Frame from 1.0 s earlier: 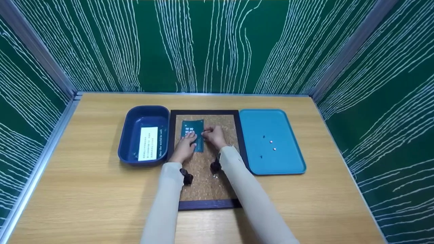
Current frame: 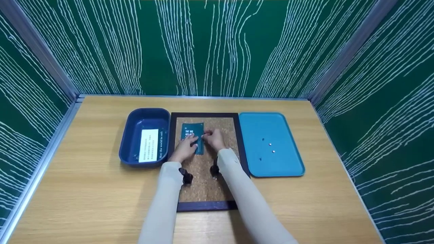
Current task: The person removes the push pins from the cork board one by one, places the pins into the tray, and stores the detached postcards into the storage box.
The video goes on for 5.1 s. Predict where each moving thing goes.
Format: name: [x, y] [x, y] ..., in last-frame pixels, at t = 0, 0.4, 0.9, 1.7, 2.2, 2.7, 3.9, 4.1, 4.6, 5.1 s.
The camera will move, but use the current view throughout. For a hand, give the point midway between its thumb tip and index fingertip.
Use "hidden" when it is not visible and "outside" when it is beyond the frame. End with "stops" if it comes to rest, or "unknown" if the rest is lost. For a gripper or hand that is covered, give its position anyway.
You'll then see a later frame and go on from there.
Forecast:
left hand: [207, 139] [206, 133] [189, 122] [145, 123] [130, 130] [129, 135] stops

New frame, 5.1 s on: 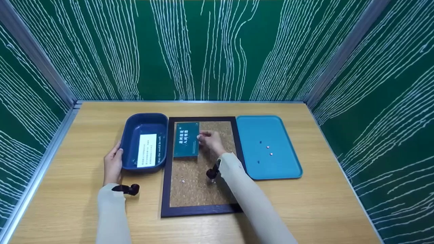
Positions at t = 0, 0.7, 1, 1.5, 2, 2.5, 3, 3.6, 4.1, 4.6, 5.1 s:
teal postcard with white Chinese text: [186, 139] [180, 134] [175, 133] [165, 132] [159, 133] [153, 135] [150, 136] [145, 139] [145, 141] [147, 143] [145, 145]
right hand: [208, 133] [202, 127] [197, 127] [187, 126] [181, 127] [175, 128] [172, 130] [166, 131] stops

